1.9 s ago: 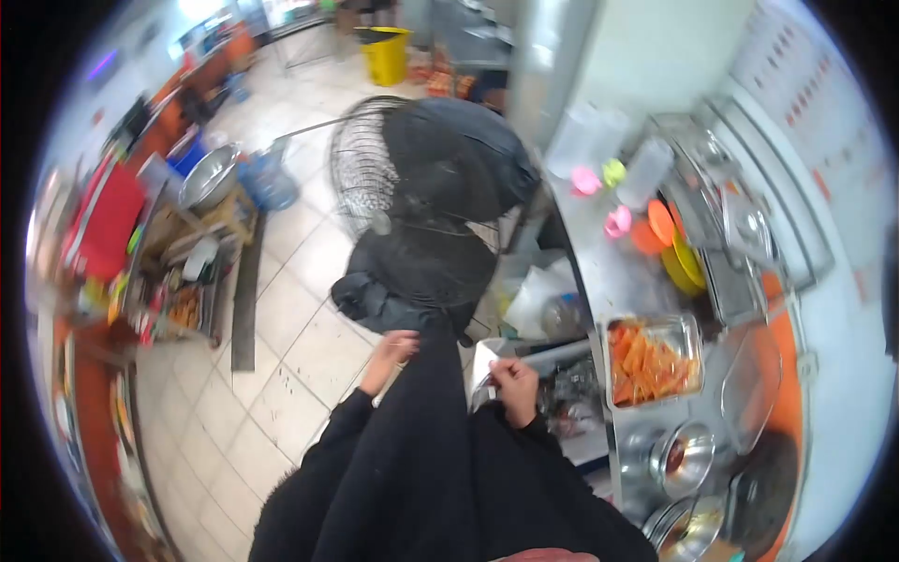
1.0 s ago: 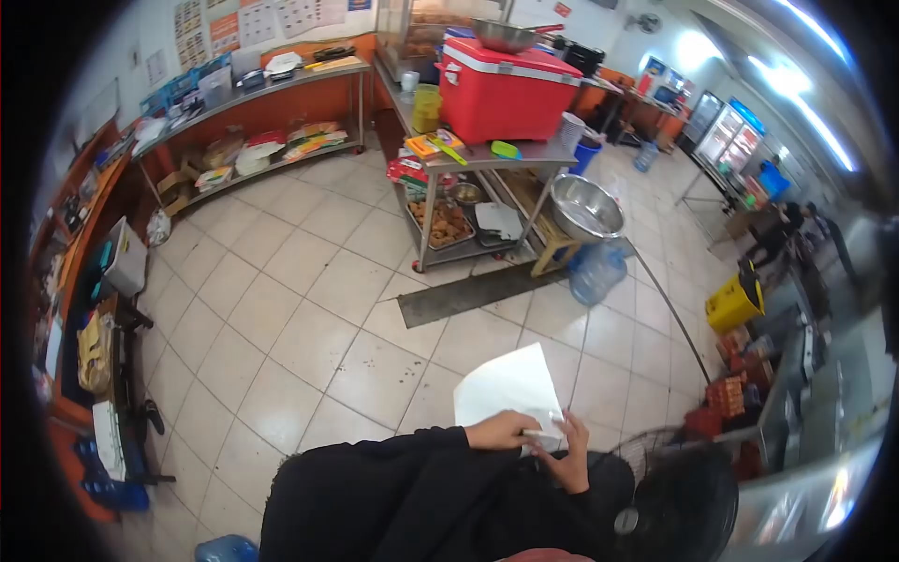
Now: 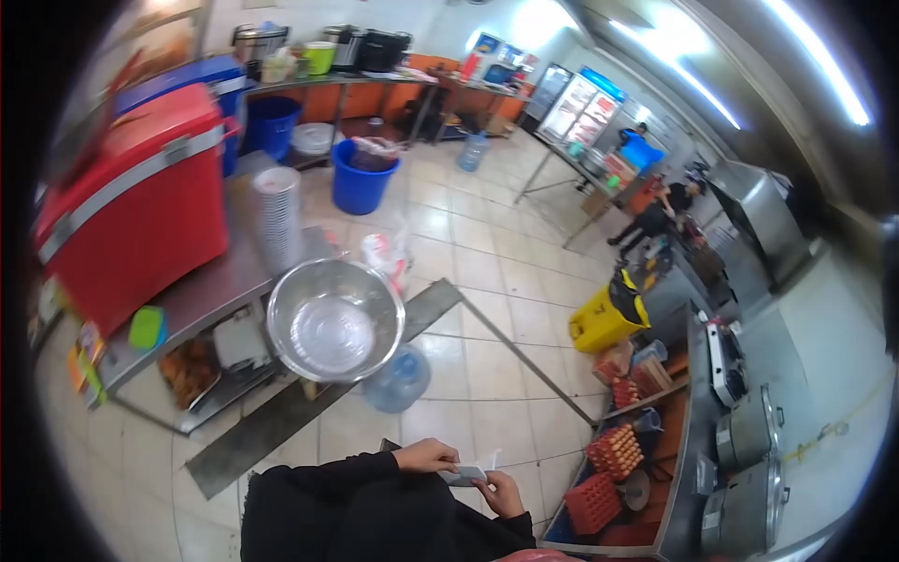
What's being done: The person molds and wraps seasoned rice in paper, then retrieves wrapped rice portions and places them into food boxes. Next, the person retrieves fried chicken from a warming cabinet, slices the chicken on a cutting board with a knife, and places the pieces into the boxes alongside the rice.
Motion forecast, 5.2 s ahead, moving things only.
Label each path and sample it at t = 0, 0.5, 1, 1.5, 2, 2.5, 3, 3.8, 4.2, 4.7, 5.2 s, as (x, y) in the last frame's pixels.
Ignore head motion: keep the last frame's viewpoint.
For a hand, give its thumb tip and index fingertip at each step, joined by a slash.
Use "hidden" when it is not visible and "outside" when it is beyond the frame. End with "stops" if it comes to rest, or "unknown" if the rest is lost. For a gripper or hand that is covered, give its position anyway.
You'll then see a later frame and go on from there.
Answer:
stack of white wrapping paper: (469, 473) (515, 352) (513, 256) (486, 187) (426, 137) (369, 109) (323, 84) (293, 78) (293, 81) (296, 82) (301, 80)
clear plastic bag: (469, 475) (515, 353) (513, 256) (487, 187) (426, 137) (370, 109) (323, 84) (294, 78) (293, 81) (296, 82) (301, 80)
left hand: (457, 474)/(453, 468) (498, 354)/(495, 356) (510, 256)/(505, 260) (487, 189)/(482, 192) (428, 141)/(425, 143) (375, 115)/(371, 115) (323, 88)/(324, 86) (289, 79)/(289, 80) (291, 79)/(290, 82) (298, 78)/(296, 81) (303, 79)/(304, 84)
right hand: (473, 483)/(480, 482) (520, 348)/(525, 350) (517, 256)/(519, 252) (485, 183)/(488, 191) (427, 134)/(429, 137) (371, 107)/(373, 111) (333, 83)/(335, 82) (299, 72)/(299, 70) (294, 79)/(296, 86) (298, 82)/(298, 85) (301, 81)/(303, 84)

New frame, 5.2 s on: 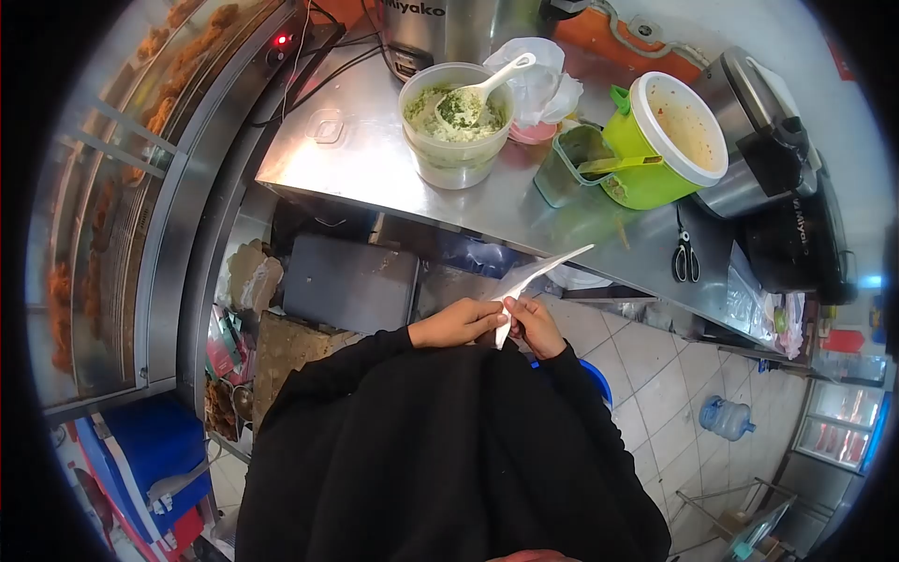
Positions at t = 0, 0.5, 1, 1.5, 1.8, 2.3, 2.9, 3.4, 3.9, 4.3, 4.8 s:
stack of white wrapping paper: (514, 292) (519, 314) (571, 315) (612, 309) (596, 280) (596, 268) (563, 316) (549, 317) (567, 300) (540, 301) (561, 305)
clear plastic bag: (514, 292) (519, 314) (570, 318) (612, 310) (596, 282) (596, 271) (562, 317) (549, 317) (566, 303) (539, 303) (560, 307)
left hand: (503, 321)/(503, 327) (499, 283)/(498, 282) (613, 234)/(611, 242) (595, 272)/(611, 261) (591, 263)/(593, 251) (595, 305)/(591, 287) (571, 315)/(576, 312) (551, 328)/(533, 318) (540, 331)/(541, 307) (526, 316)/(530, 300) (511, 333)/(522, 321)
right hand: (508, 299)/(504, 316) (534, 320)/(546, 324) (609, 410)/(628, 401) (658, 360)/(669, 362) (651, 296)/(663, 309) (565, 300)/(574, 295) (558, 325)/(559, 331) (538, 341)/(543, 337) (548, 323)/(556, 330) (538, 311)/(546, 318) (611, 299)/(614, 305)

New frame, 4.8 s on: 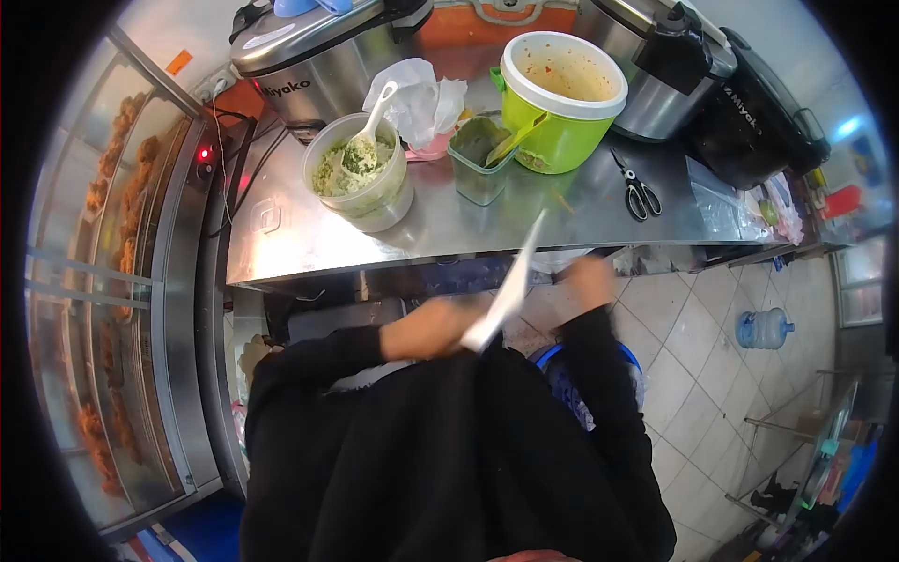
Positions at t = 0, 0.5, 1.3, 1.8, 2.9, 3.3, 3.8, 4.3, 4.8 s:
stack of white wrapping paper: (506, 295) (486, 289) (436, 283) (430, 277) (481, 269) (490, 319) (503, 338) (510, 255) (517, 325)
clear plastic bag: (506, 298) (486, 291) (439, 286) (433, 280) (481, 277) (490, 325) (492, 357) (505, 279) (499, 356)
left hand: (466, 339)/(474, 324) (478, 295)/(474, 294) (430, 257)/(419, 259) (438, 256)/(413, 262) (453, 266)/(480, 253) (433, 329)/(427, 332) (398, 354)/(402, 364) (481, 306)/(480, 299) (424, 387)/(408, 385)
right hand: (573, 267)/(580, 272) (532, 301)/(528, 284) (485, 301)/(477, 296) (486, 265)/(475, 259) (515, 285)/(510, 276) (536, 350)/(551, 348) (552, 376)/(570, 377) (536, 301)/(539, 285) (522, 389)/(557, 392)

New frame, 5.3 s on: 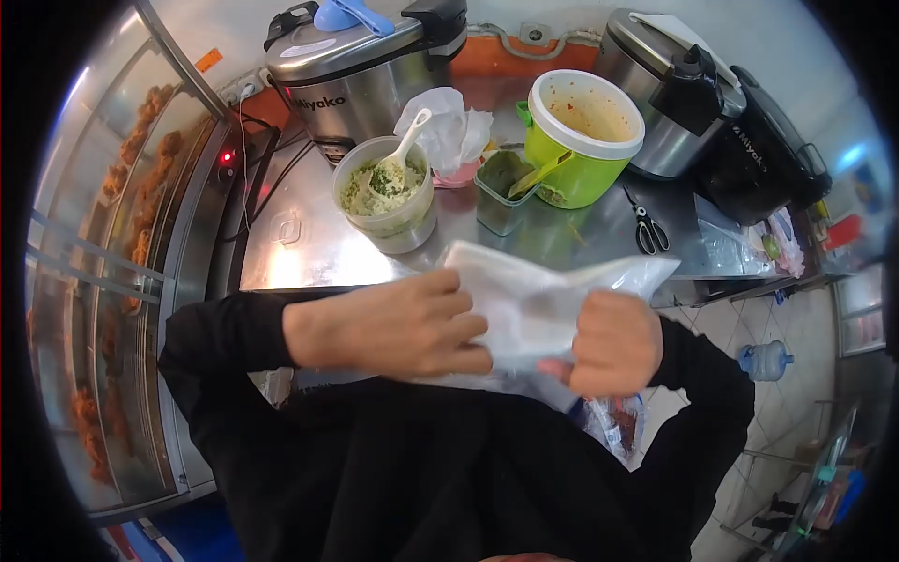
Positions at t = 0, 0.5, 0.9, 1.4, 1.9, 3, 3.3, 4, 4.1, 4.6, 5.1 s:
stack of white wrapping paper: (527, 309) (555, 289) (553, 291) (524, 354) (512, 252) (195, 178) (306, 245) (323, 189) (333, 201) (314, 234) (284, 237)
clear plastic bag: (527, 334) (573, 313) (578, 296) (513, 371) (464, 350) (296, 308) (290, 305) (310, 271) (308, 259) (264, 295) (198, 263)
left hand: (452, 360)/(451, 357) (468, 339)/(474, 337) (481, 346)/(474, 331) (526, 362)/(518, 335) (415, 361)/(412, 314) (253, 317)/(270, 312) (283, 276)/(294, 272) (279, 242)/(297, 243) (275, 229)/(290, 227) (242, 266)/(256, 264) (193, 249)/(195, 245)
right hand: (556, 356)/(603, 367) (637, 237)/(656, 254) (654, 196)/(658, 211) (520, 320)/(498, 291) (569, 277)/(582, 260) (223, 206)/(221, 205) (340, 285)/(335, 283) (338, 224)/(355, 219) (344, 235)/(359, 232) (349, 269)/(336, 263) (320, 259)/(294, 253)

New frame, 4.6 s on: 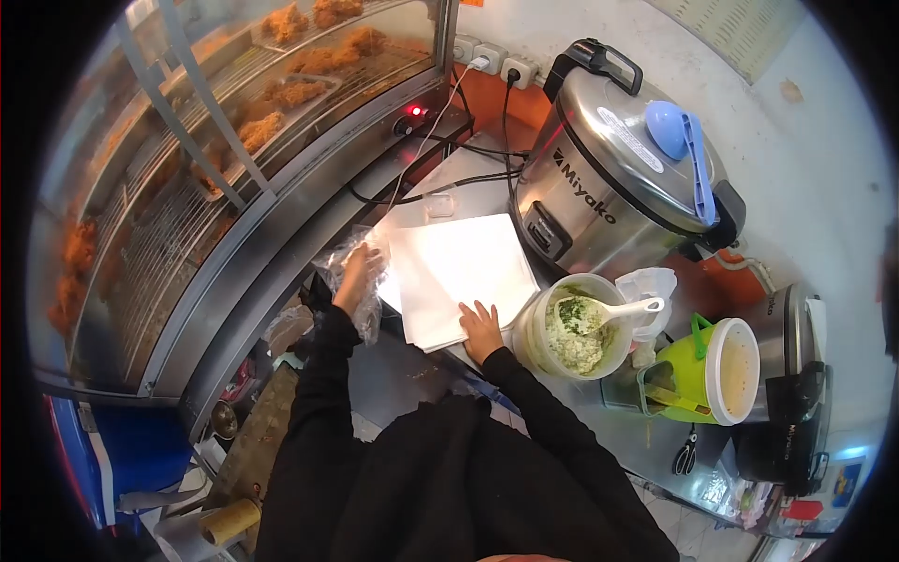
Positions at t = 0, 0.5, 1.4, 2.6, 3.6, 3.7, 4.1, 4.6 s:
stack of white wrapping paper: (458, 277) (445, 275) (449, 296) (477, 298) stops
clear plastic bag: (357, 278) (322, 210) (370, 242) (481, 231) (481, 211) (488, 209) stops
translucent tub of seasoned rice: (573, 327) (573, 327) (573, 327) (585, 341) (599, 356) stops
white rice paddle: (611, 312) (611, 312) (611, 312) (614, 323) (633, 340) stops
blue rice mold scoop: (683, 148) (683, 148) (683, 148) (683, 148) (687, 156) (697, 166) (718, 256) (682, 146)
pink rice mold scoop: (660, 406) (660, 406) (660, 406) (660, 406) (660, 406) (660, 406) (660, 406) (573, 308)
left hand: (363, 243)/(374, 248) (336, 203)/(337, 195) (397, 255)/(410, 256) (433, 294)/(406, 251) (439, 218)/(430, 209) (459, 220)/(449, 203) (469, 237)/(462, 213) (571, 315)/(576, 304)
right hand: (468, 335)/(460, 321) (464, 326)/(446, 303) (491, 313)/(511, 312) (627, 368)/(642, 341) (701, 206)/(712, 181) (711, 219)/(717, 194) (728, 313)/(737, 289) (700, 195)/(711, 170)

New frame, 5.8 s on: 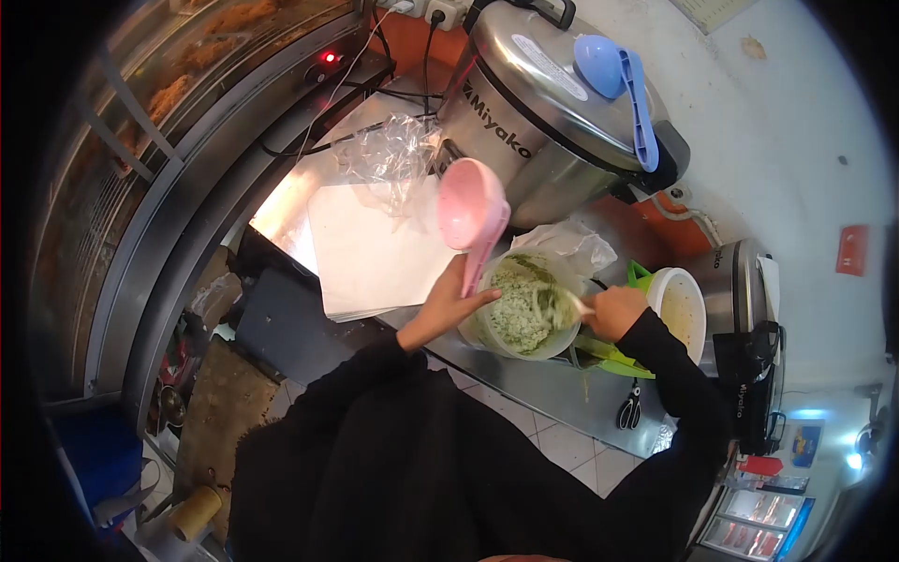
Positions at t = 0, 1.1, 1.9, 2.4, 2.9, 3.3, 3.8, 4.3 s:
white rice paddle: (573, 303) (523, 313) (628, 301) (630, 277) (603, 282) (531, 302) (526, 314) (580, 311)
pink rice mold scoop: (473, 215) (496, 218) (521, 251) (546, 273) (503, 224) (518, 243) (521, 243) (511, 230)
left hand: (496, 292)/(482, 261) (498, 288)/(494, 271) (479, 298)/(478, 291) (507, 319)/(503, 314) (488, 296)/(470, 275) (497, 303)/(481, 271) (494, 300)/(480, 268) (478, 275)/(468, 259)
right hand: (585, 314)/(587, 306) (530, 316)/(525, 318) (647, 338)/(637, 325) (625, 329)/(639, 306) (616, 309)/(623, 293) (537, 315)/(543, 311) (535, 324)/(531, 316) (607, 332)/(592, 323)

